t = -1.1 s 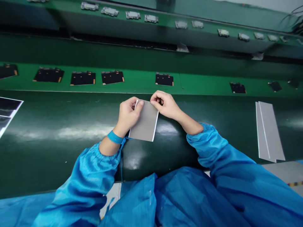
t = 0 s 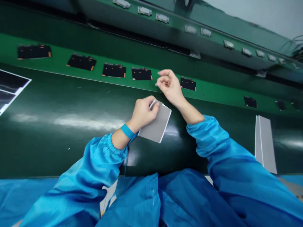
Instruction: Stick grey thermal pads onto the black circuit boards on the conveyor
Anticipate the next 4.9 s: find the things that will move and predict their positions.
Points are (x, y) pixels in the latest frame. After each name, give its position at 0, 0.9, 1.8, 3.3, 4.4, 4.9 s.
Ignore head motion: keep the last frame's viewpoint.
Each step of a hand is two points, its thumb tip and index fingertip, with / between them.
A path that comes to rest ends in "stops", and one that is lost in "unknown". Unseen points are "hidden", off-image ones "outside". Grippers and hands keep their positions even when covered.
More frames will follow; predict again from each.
grey thermal pad sheet with white backing: (155, 122) (153, 133) (154, 135) (152, 132) (152, 117) (152, 123)
left hand: (155, 102)/(153, 106) (162, 116)/(159, 121) (163, 117)/(161, 121) (160, 114)/(158, 118) (154, 99)/(149, 103) (156, 104)/(153, 108)
right hand: (152, 83)/(158, 77) (118, 78)/(113, 68) (118, 62)/(120, 58) (122, 76)/(125, 71) (155, 98)/(153, 95) (143, 80)/(147, 70)

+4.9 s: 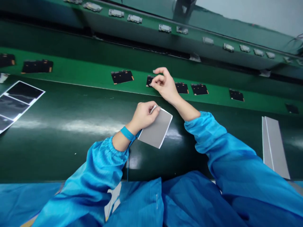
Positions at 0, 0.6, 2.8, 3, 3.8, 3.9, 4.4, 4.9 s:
grey thermal pad sheet with white backing: (156, 127) (154, 133) hidden hidden (158, 136) (158, 136) (157, 122) (155, 122)
left hand: (160, 109)/(157, 113) (161, 115)/(157, 119) unknown
right hand: (147, 86)/(151, 76) (124, 85)/(121, 77) (79, 80)/(79, 80) (82, 81)/(81, 81) (95, 83)/(99, 80) (111, 82)/(119, 81) (157, 102)/(157, 104) (159, 103)/(160, 106)

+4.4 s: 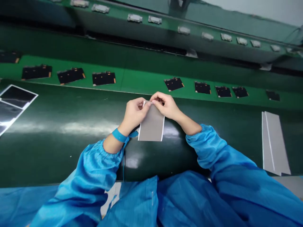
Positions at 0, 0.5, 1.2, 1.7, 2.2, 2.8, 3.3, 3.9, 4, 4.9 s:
grey thermal pad sheet with white backing: (152, 122) (149, 122) (151, 124) (151, 127) (153, 132) stops
left hand: (151, 103)/(147, 109) (150, 101)/(145, 110) (152, 106)/(148, 110) (151, 109)/(148, 113) (155, 114)/(155, 116) (156, 114)/(157, 116) stops
right hand: (150, 102)/(151, 104) (154, 103)/(155, 105) (152, 101)/(152, 99) (144, 82)/(149, 77) (106, 85)/(97, 80) (110, 85)/(104, 78) (117, 85)/(113, 78) (109, 85)/(107, 77) (107, 87)/(102, 81) (109, 88)/(109, 84)

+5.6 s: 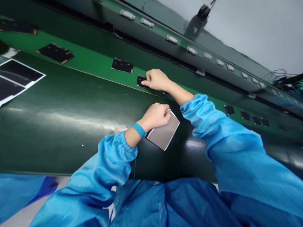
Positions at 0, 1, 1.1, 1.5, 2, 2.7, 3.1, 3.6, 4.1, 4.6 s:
grey thermal pad sheet with white backing: (163, 130) (163, 117) (164, 117) (163, 118) (161, 119) (164, 124) (164, 125) (164, 125) (162, 130) (162, 133)
left hand: (168, 113)/(166, 117) (166, 100)/(158, 105) (168, 101)/(161, 103) (166, 103)/(162, 104) (165, 103)/(161, 105) (174, 109)/(167, 111) (174, 110)/(169, 112) (174, 110)/(168, 112) (173, 117)/(172, 118) (174, 120)/(176, 118)
right hand: (142, 85)/(150, 82) (172, 106)/(176, 103) (172, 105)/(176, 101) (173, 105)/(174, 99) (171, 106)/(174, 99) (150, 80)/(153, 75) (153, 82)/(155, 77) (159, 85)/(158, 80) (124, 71)/(130, 71) (120, 79)/(122, 75)

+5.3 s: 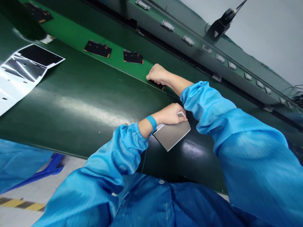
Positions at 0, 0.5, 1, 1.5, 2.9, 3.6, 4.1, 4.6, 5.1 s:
grey thermal pad sheet with white backing: (171, 132) (172, 131) (175, 121) (175, 121) (173, 124) stops
left hand: (185, 120)/(185, 121) (186, 120)/(186, 120) (184, 107)/(179, 108) (183, 108)/(177, 109) (183, 110)/(181, 112) stops
right hand: (146, 81)/(148, 76) (150, 85)/(153, 79) (188, 107)/(187, 110) (189, 110)/(190, 112) (163, 78)/(159, 73) (169, 83)/(163, 77) (149, 79)/(150, 79) (152, 84)/(151, 84) (158, 86)/(157, 87)

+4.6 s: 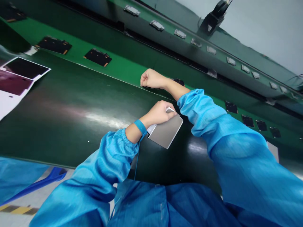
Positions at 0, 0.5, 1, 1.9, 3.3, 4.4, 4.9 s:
left hand: (176, 114)/(175, 116) (175, 113)/(174, 115) (176, 109)/(172, 111) (176, 110)/(171, 111) (174, 115)/(171, 117) (175, 118)/(180, 112) (174, 117)/(177, 113)
right hand: (143, 86)/(143, 87) (150, 88)/(148, 89) (176, 105)/(176, 108) (179, 110)/(177, 110) (135, 76)/(134, 68) (113, 75)/(115, 76) (122, 79)/(122, 79)

